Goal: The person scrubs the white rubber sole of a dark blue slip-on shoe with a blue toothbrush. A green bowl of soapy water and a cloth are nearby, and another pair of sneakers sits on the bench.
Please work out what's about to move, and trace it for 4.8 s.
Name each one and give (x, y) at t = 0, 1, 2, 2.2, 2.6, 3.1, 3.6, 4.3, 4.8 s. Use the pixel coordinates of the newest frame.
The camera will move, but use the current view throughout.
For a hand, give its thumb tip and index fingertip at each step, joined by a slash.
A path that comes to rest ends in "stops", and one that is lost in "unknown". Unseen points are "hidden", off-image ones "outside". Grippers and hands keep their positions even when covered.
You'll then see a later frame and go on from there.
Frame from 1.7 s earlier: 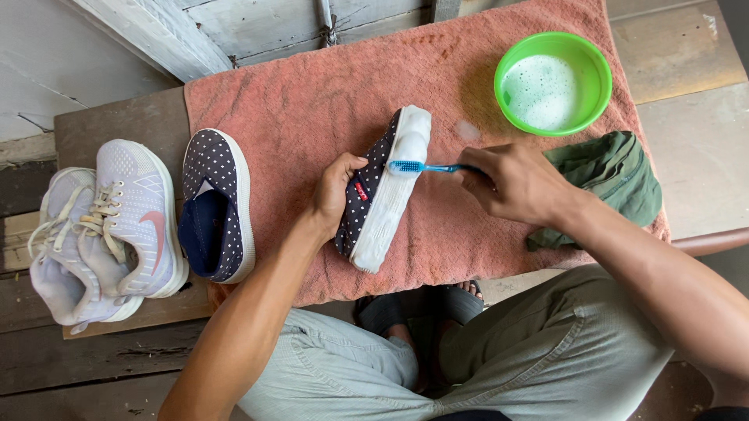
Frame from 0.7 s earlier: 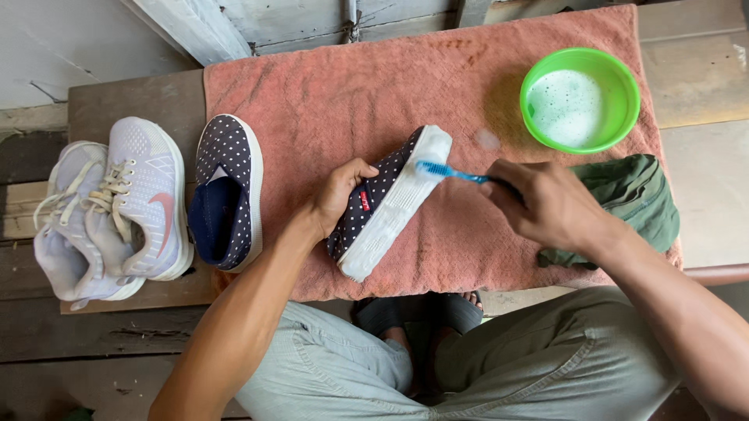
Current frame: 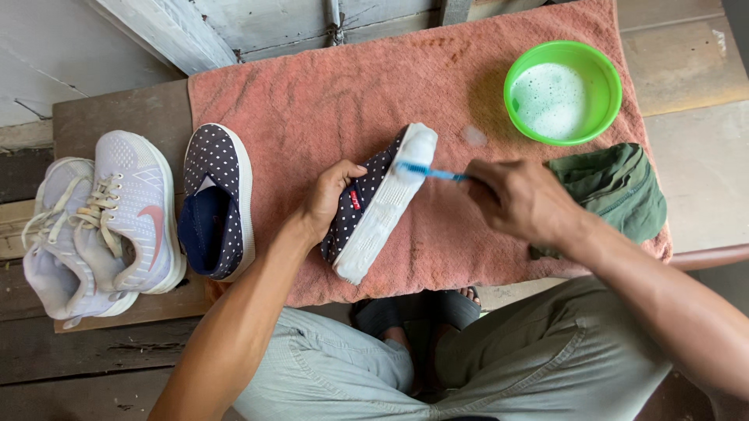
dark blue polka-dot slip-on shoe: (377, 202) (379, 202) (368, 212) stops
blue toothbrush: (449, 175) (450, 178) (460, 176) (454, 172) (452, 185) (458, 171) (457, 173) (452, 175) (452, 190)
left hand: (379, 168)/(367, 186) (382, 172)/(368, 190) (374, 184)/(364, 198) (373, 185)/(357, 200) (366, 184)/(359, 200) (360, 188)/(361, 200) (360, 188)/(363, 198) (364, 185)/(362, 198) (369, 185)/(363, 202)
right hand: (468, 184)/(473, 195) (470, 191)/(472, 196) (474, 191)/(472, 199) (465, 184)/(467, 191) (464, 195)/(465, 208) (469, 178)/(469, 190) (468, 184)/(471, 195) (466, 181)/(468, 200) (467, 207)/(469, 208)

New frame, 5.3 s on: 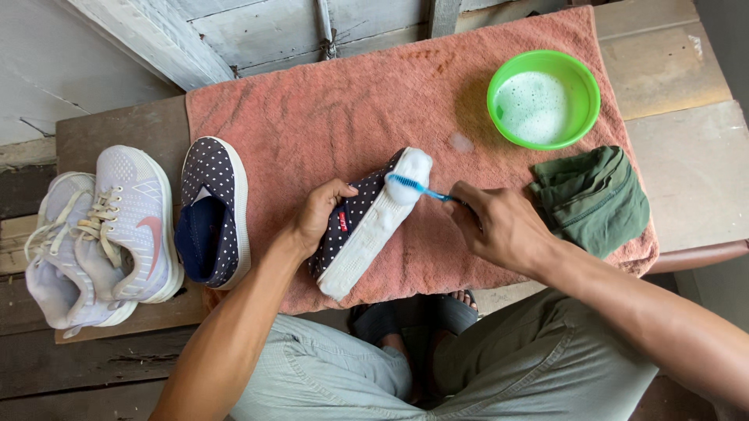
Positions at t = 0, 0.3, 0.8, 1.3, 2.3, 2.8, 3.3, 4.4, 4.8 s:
dark blue polka-dot slip-on shoe: (366, 222) (368, 216) (367, 217) (366, 214) (366, 205) stops
blue toothbrush: (438, 195) (434, 197) (444, 170) (437, 180) (430, 196) (431, 175) (422, 197) (424, 197) (419, 203)
left hand: (369, 191)/(361, 206) (367, 185)/(357, 202) (363, 183)/(356, 202) (368, 180)/(356, 201) (355, 170)/(349, 187) (359, 171)/(350, 191) stops
right hand: (454, 209)/(455, 211) (453, 209)/(456, 213) (461, 179)/(463, 185) (456, 191)/(460, 196) (450, 205)/(455, 211) (450, 187)/(457, 187) (448, 203)/(450, 210) (449, 206)/(452, 211) (443, 210)/(447, 218)

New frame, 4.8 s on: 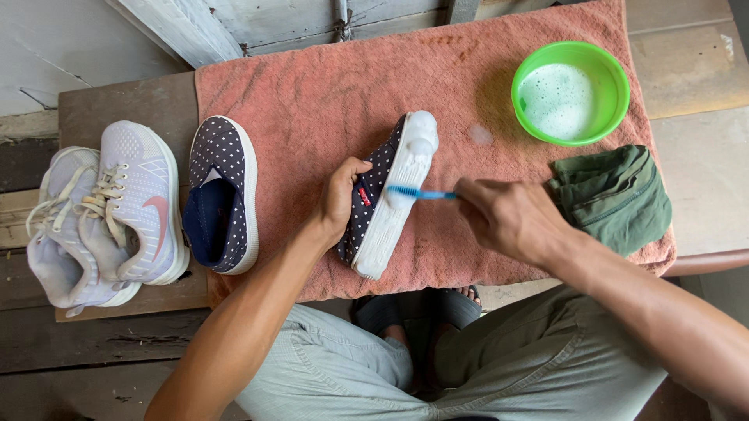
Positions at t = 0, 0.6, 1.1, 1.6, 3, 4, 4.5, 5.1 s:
blue toothbrush: (438, 195) (438, 192) (435, 204) (454, 173) (436, 205) (446, 187) (435, 215) (442, 204)
left hand: (382, 161)/(370, 180) (385, 162)/(372, 176) (389, 162)/(377, 178) (386, 162)/(374, 180) (373, 155)/(358, 176) (387, 161)/(373, 177) (386, 159)/(385, 169) (381, 164)/(387, 172)
right hand: (462, 204)/(466, 213) (461, 203)/(467, 211) (456, 214)/(466, 215) (472, 183)/(473, 190) (463, 212)/(464, 217) (467, 200)/(472, 197) (453, 221)/(464, 220) (462, 214)/(469, 219)

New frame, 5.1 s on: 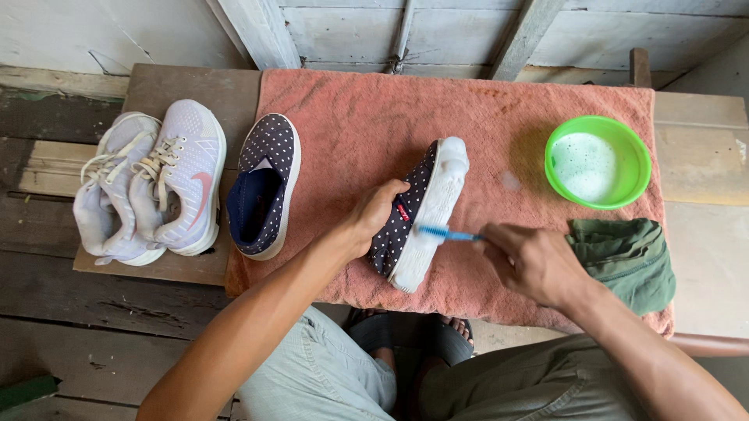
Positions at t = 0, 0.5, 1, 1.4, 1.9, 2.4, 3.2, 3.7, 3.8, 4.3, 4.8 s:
blue toothbrush: (465, 236) (471, 219) (457, 242) (472, 216) (452, 245) (471, 216) (462, 232) (470, 217) (459, 236) (474, 215) (460, 241)
right hand: (482, 249)/(488, 255) (491, 228)/(494, 231) (473, 248)/(477, 252) (490, 229)/(493, 231) (470, 251)/(474, 261) (490, 230)/(493, 233) (481, 242)/(484, 244) (486, 230)/(493, 229) (478, 246)/(478, 252) (490, 231)/(497, 231) (479, 248)/(483, 248)

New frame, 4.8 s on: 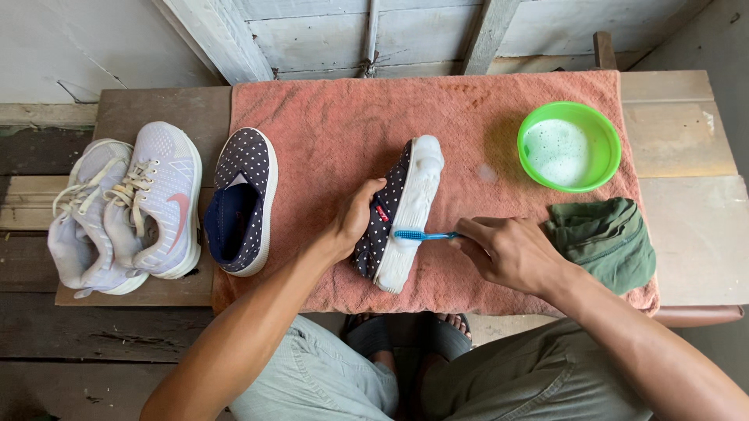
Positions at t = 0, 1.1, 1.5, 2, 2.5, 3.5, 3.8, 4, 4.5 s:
blue toothbrush: (441, 236) (460, 213) (456, 216) (443, 250) (446, 235) (438, 259) (439, 263) (448, 234) (447, 242)
left hand: (401, 181)/(395, 197) (375, 174)/(375, 188) (379, 175)/(383, 185) (390, 169)/(397, 169) (387, 167)/(391, 167) (386, 170)/(392, 177) (380, 175)/(394, 187) (383, 170)/(396, 190) (390, 178)/(403, 190)
right hand: (461, 241)/(464, 241) (477, 221)/(478, 226) (474, 224)/(478, 225) (463, 248)/(453, 248) (464, 244)/(460, 240) (456, 258)/(449, 257) (458, 267)/(454, 258) (469, 243)/(462, 239) (467, 248)/(462, 242)

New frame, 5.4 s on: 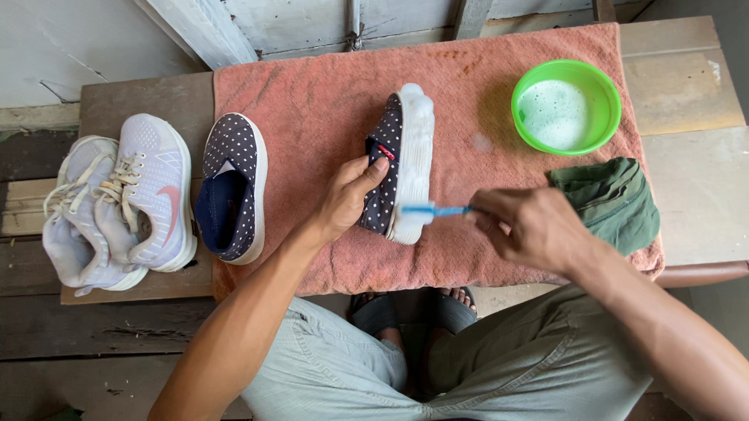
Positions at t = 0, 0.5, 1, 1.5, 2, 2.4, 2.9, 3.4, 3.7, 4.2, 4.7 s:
dark blue polka-dot slip-on shoe: (398, 164) (397, 161) (398, 158) (397, 157) (395, 159) (395, 165) (403, 177) (400, 184) stops
blue toothbrush: (452, 210) (448, 225) (457, 209) (453, 217) (446, 222) (448, 190) (477, 157) (460, 174) (461, 171) (474, 157) (452, 178)
left hand: (392, 158)/(402, 176) (391, 145)/(400, 166) (391, 142)/(401, 161) (389, 141)/(401, 161) (393, 161)/(398, 162) (383, 169)/(385, 172) (382, 167)/(393, 167) (393, 169)/(399, 175) (392, 170)/(396, 179) (386, 172)/(394, 178) (386, 176)/(396, 180)
right hand: (473, 218)/(473, 219) (470, 228)/(477, 231) (480, 214)/(487, 213) (474, 221)/(479, 221) (464, 225)/(467, 222) (462, 196)/(466, 199) (489, 175)/(488, 170) (479, 189)/(483, 191) (480, 187)/(484, 189) (489, 177)/(491, 178) (475, 193)/(479, 195)

